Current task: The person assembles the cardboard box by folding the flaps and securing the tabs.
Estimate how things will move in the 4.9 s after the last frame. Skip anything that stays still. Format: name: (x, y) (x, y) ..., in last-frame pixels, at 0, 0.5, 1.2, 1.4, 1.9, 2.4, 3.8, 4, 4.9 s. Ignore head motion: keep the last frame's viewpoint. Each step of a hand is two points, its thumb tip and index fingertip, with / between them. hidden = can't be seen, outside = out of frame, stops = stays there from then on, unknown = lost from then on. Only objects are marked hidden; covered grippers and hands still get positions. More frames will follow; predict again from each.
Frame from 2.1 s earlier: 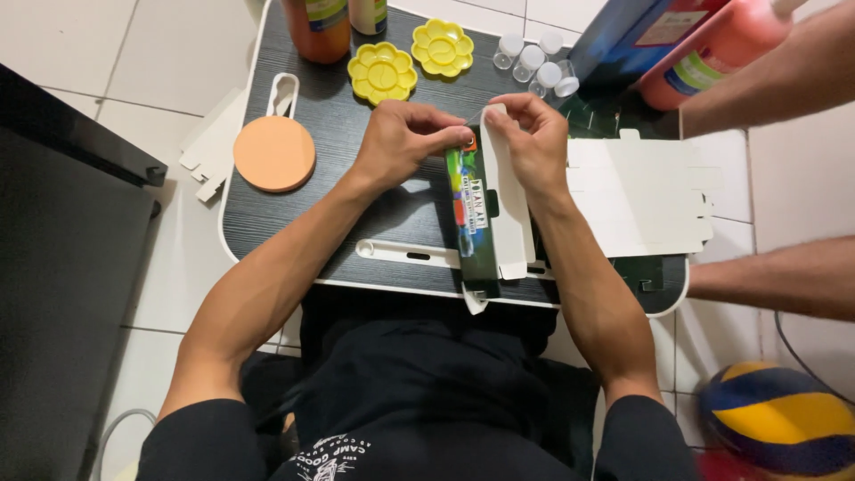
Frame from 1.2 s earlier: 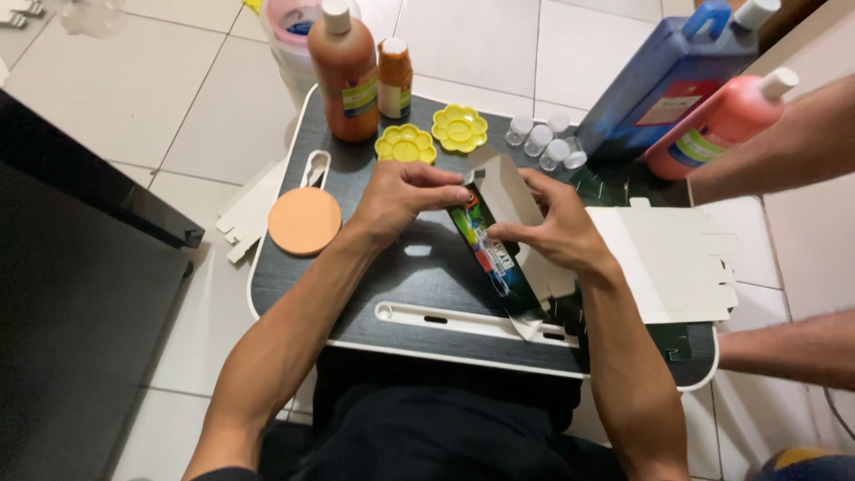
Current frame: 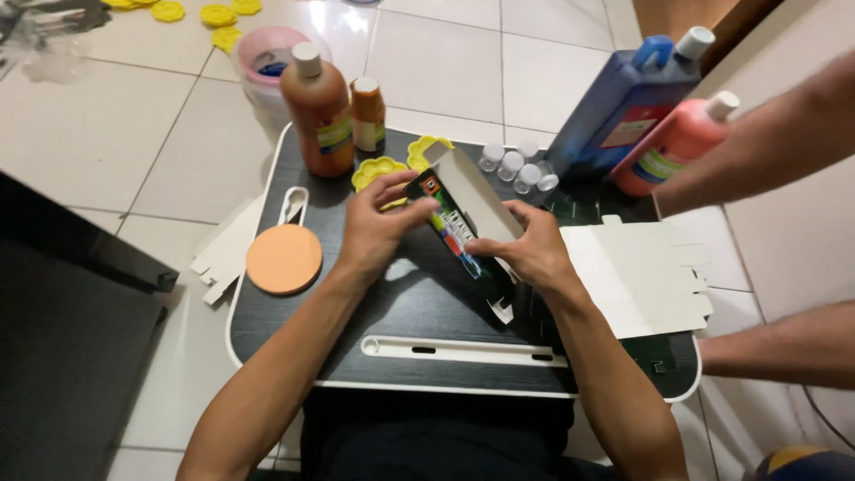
dark green printed cardboard box: (470, 230) (452, 230) (450, 208) (452, 205) (457, 202) (457, 181) (462, 169) (467, 176) (468, 189)
left hand: (434, 204)/(410, 167) (432, 222)/(415, 177) (404, 185)/(400, 181) (404, 188)/(401, 189) (416, 203)/(405, 188) (425, 214)/(400, 185) (403, 182)/(386, 167) (411, 189)/(397, 163) (395, 199)/(366, 173)
right hand: (463, 251)/(486, 210) (456, 248)/(476, 216) (458, 234)/(473, 216) (465, 235)/(480, 234) (473, 211)/(495, 187) (416, 187)/(421, 192) (527, 186)/(605, 190) (516, 190)/(528, 189) (503, 201)/(517, 191)

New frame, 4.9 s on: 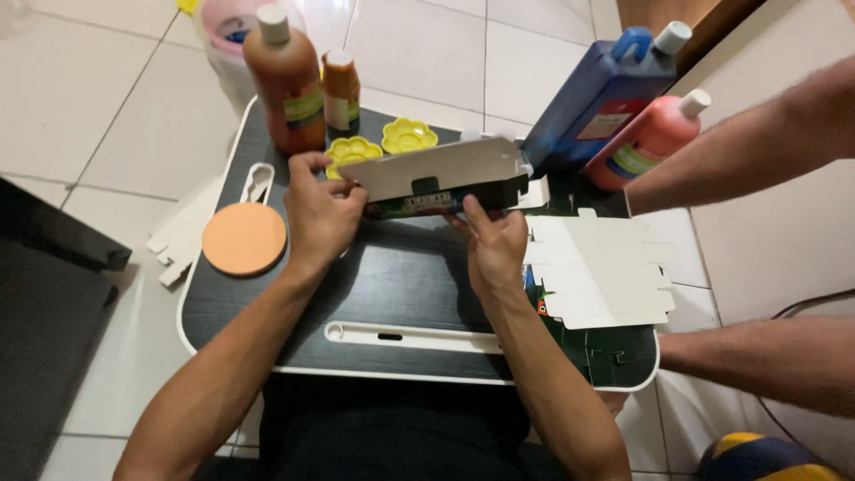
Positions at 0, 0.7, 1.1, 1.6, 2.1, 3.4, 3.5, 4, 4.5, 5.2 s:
dark green printed cardboard box: (434, 183) (401, 250) (411, 254) (412, 258) (421, 260) (445, 267) (445, 268) (442, 273) (445, 272) (430, 271)
left hand: (357, 190)/(328, 161) (412, 193)/(405, 166) (421, 206)/(414, 166) (418, 213)/(400, 173) (417, 211)/(411, 174) (414, 206)/(408, 185) (414, 206)/(408, 185) (412, 210)/(411, 187) (405, 202)/(414, 184) (404, 193)/(413, 189)
right hand: (469, 197)/(484, 187) (426, 212)/(437, 194) (415, 206)/(425, 185) (442, 189)/(434, 181) (440, 184)/(432, 174) (436, 200)/(440, 178) (438, 200)/(441, 178) (425, 207)/(424, 187) (431, 204)/(434, 204) (420, 208)/(417, 198)

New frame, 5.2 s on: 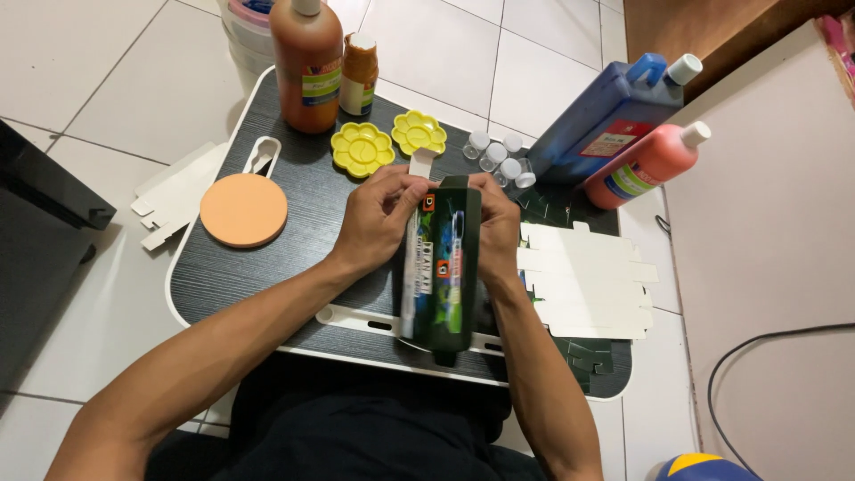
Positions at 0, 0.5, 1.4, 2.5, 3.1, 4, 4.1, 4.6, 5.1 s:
dark green printed cardboard box: (441, 265) (433, 272) (455, 277) (452, 278) (451, 277) (471, 241) (467, 231) (475, 200) (448, 158)
left hand: (425, 185)/(433, 182) (429, 188)/(424, 157) (440, 216)/(434, 191) (432, 199)/(435, 188) (433, 196)/(423, 161) (433, 206)/(432, 181) (430, 224)/(427, 190) (429, 248)/(436, 247) (422, 227)/(433, 219)
right hand: (440, 201)/(437, 192) (436, 207)/(433, 185) (452, 204)/(454, 189) (445, 214)/(439, 197) (442, 204)/(438, 194) (470, 220)/(474, 209) (462, 233)/(472, 220) (479, 231)/(469, 244) (461, 231)/(458, 226)

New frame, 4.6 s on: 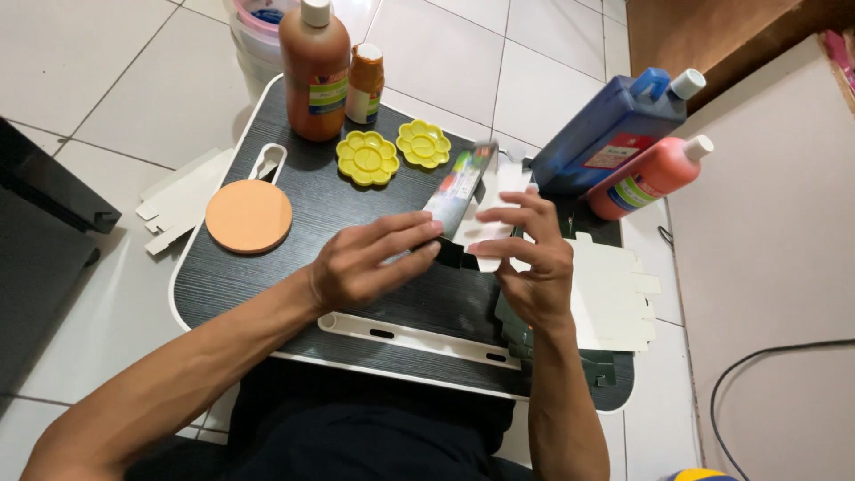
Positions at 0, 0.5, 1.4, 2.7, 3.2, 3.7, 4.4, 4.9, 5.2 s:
dark green printed cardboard box: (478, 207) (452, 166) (456, 154) (435, 147) (437, 156) (429, 160) (412, 170) (432, 190) (437, 194)
left hand: (432, 254)/(439, 253) (425, 233)/(436, 226) (444, 247)/(450, 240) (430, 229)/(405, 179) (432, 241)/(410, 190) (434, 244)/(412, 189) (440, 255)/(401, 200) (379, 173)/(348, 123) (388, 173)/(379, 137)
right hand: (481, 238)/(471, 251) (464, 238)/(460, 233) (452, 241)/(457, 233) (443, 233)/(447, 221) (443, 237)/(438, 237) (443, 241)/(441, 239) (450, 230)/(455, 221) (478, 241)/(478, 233) (479, 240)/(477, 231)

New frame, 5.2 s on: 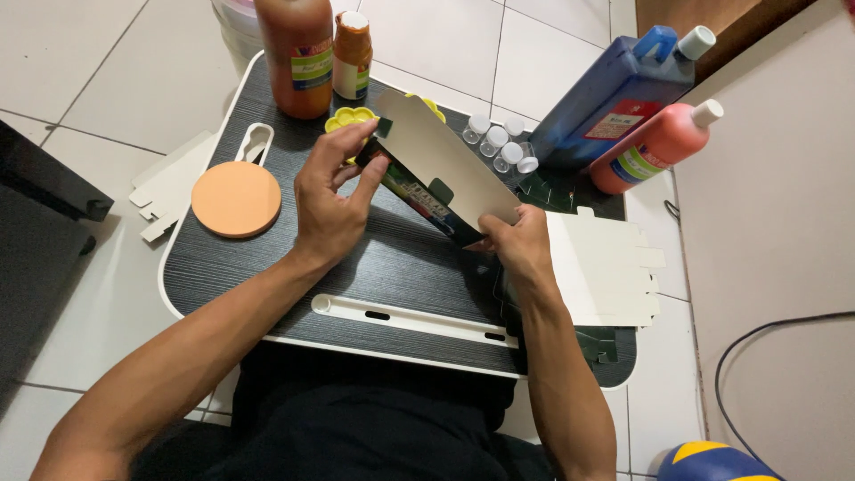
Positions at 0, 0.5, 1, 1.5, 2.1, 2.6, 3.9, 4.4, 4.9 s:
dark green printed cardboard box: (436, 176) (434, 188) (427, 206) (437, 202) (431, 192) (421, 202) (423, 197) (420, 213) (409, 208)
left hand: (383, 156)/(372, 119) (378, 167)/(371, 152) (373, 187)/(356, 194) (387, 209)/(373, 173) (376, 186)/(366, 164) (362, 182)/(360, 185) (365, 194)/(360, 179) (362, 209)/(370, 194) (359, 185)/(358, 175)
right hand: (480, 222)/(478, 214) (493, 226)/(484, 219) (489, 223)/(476, 216) (496, 223)/(487, 220) (481, 225)/(476, 229) (479, 223)/(472, 224) (480, 223)/(483, 195) (478, 217)/(478, 198) (489, 227)/(471, 197)

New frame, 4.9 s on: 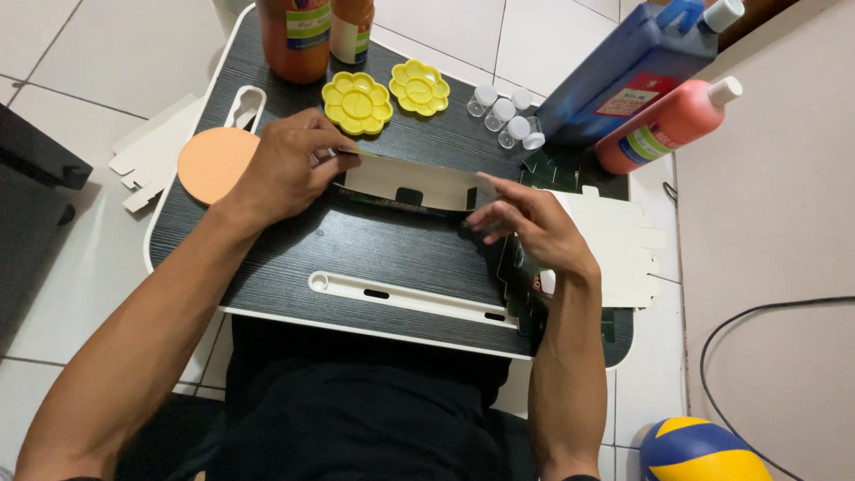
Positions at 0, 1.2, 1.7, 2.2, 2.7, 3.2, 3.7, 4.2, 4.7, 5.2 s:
left hand: (356, 158)/(356, 147) (371, 170)/(378, 142) (375, 174)/(380, 156) (376, 177)/(375, 158) (374, 176)/(377, 162) (421, 194)/(424, 189) (428, 203)/(416, 200) (368, 179)/(377, 162) (367, 178)/(368, 157) (365, 181)/(369, 152)
right hand: (493, 206)/(475, 174) (471, 202)/(474, 170) (466, 191)/(468, 171) (462, 194)/(465, 175) (439, 203)/(463, 172) (437, 197)/(456, 172) (437, 197)/(454, 171) (456, 196)/(452, 169) (470, 196)/(471, 184) (473, 201)/(475, 182)

